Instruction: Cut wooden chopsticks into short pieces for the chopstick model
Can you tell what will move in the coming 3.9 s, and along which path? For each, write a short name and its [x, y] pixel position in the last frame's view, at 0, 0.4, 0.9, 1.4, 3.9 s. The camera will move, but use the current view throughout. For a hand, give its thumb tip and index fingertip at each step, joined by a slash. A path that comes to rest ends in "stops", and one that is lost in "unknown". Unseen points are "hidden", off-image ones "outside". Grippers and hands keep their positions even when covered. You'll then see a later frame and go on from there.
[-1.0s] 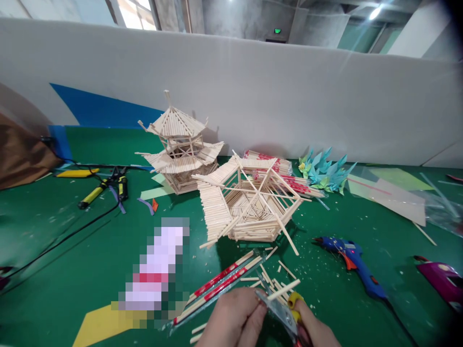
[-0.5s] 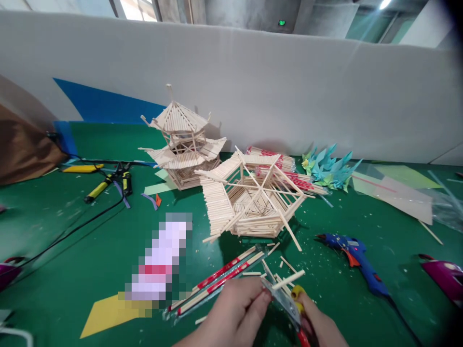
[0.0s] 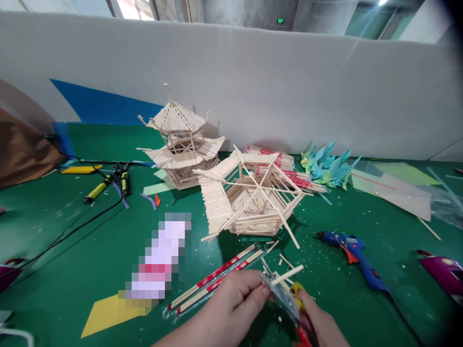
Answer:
red and yellow handled scissors: [292, 308] [291, 308] [292, 306] [291, 304] [317, 273]
long wooden chopstick: [273, 283] [272, 284] [272, 285] [270, 280] [243, 282]
left hand: [275, 288]/[278, 315] [276, 287]/[274, 315] [279, 290]/[278, 312] [277, 285]/[280, 306] [249, 276]/[257, 289]
right hand: [293, 313]/[280, 305] [287, 340]/[281, 299] [288, 338]/[283, 295] [291, 340]/[283, 298] [294, 280]/[287, 291]

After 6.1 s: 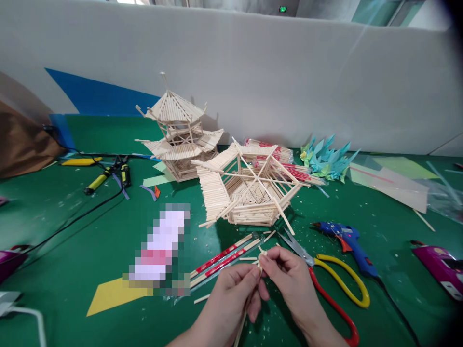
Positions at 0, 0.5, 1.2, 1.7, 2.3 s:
long wooden chopstick: [247, 305] [248, 304] [254, 287] [254, 282] [228, 264]
short chopstick piece: [263, 258] [263, 265] [264, 265] [262, 262] [251, 280]
left hand: [267, 266]/[270, 294] [263, 265]/[270, 287] [265, 270]/[272, 283] [264, 270]/[268, 283] [237, 262]/[243, 263]
right hand: [260, 255]/[262, 266] [263, 251]/[267, 264] [265, 246]/[273, 261] [265, 245]/[271, 259] [255, 280]/[253, 282]

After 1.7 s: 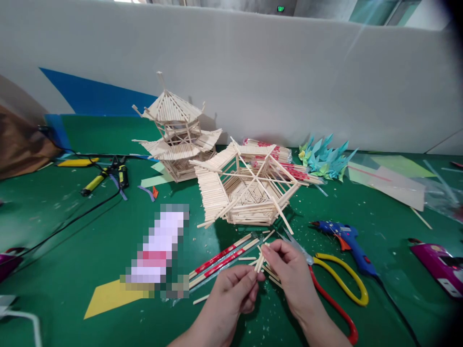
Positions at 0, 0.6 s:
long wooden chopstick: [252, 282] [227, 264]
short chopstick piece: [261, 262] [250, 280]
left hand: [262, 270]/[267, 283] [235, 262]/[242, 263]
right hand: [264, 245]/[270, 259] [254, 280]/[252, 282]

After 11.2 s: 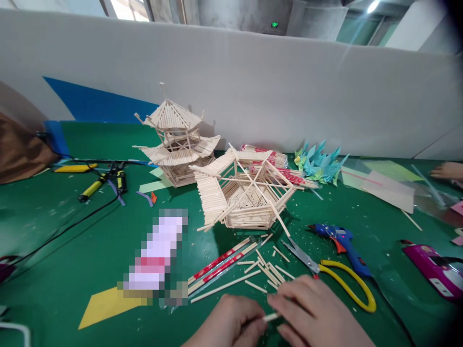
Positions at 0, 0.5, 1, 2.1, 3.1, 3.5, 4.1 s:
long wooden chopstick: [266, 319] hidden hidden [246, 265] [248, 250] [255, 262] [257, 265]

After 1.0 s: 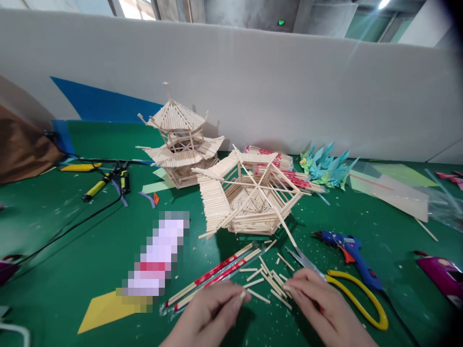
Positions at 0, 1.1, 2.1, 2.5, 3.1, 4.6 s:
long wooden chopstick: hidden [250, 276] [252, 259] [259, 272] [261, 275] [245, 254]
right hand: [294, 295]/[284, 304] [283, 262]/[276, 261] [269, 255]/[271, 264] [268, 257]/[269, 266] [267, 260]/[268, 265] [269, 267]/[276, 276]

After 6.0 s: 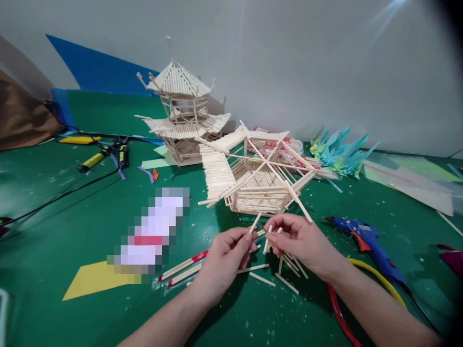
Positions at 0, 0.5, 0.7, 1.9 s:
long wooden chopstick: [251, 230] [253, 238] [255, 240] [249, 239]
pair of short chopstick pieces: [269, 240] [266, 239] [267, 238] [264, 231]
left hand: [259, 233]/[262, 246] [268, 240]/[266, 254] [268, 241]/[266, 255] [267, 242]/[262, 252]
right hand: [267, 233]/[267, 233] [265, 233]/[264, 229] [266, 233]/[264, 225] [285, 224]/[277, 221]

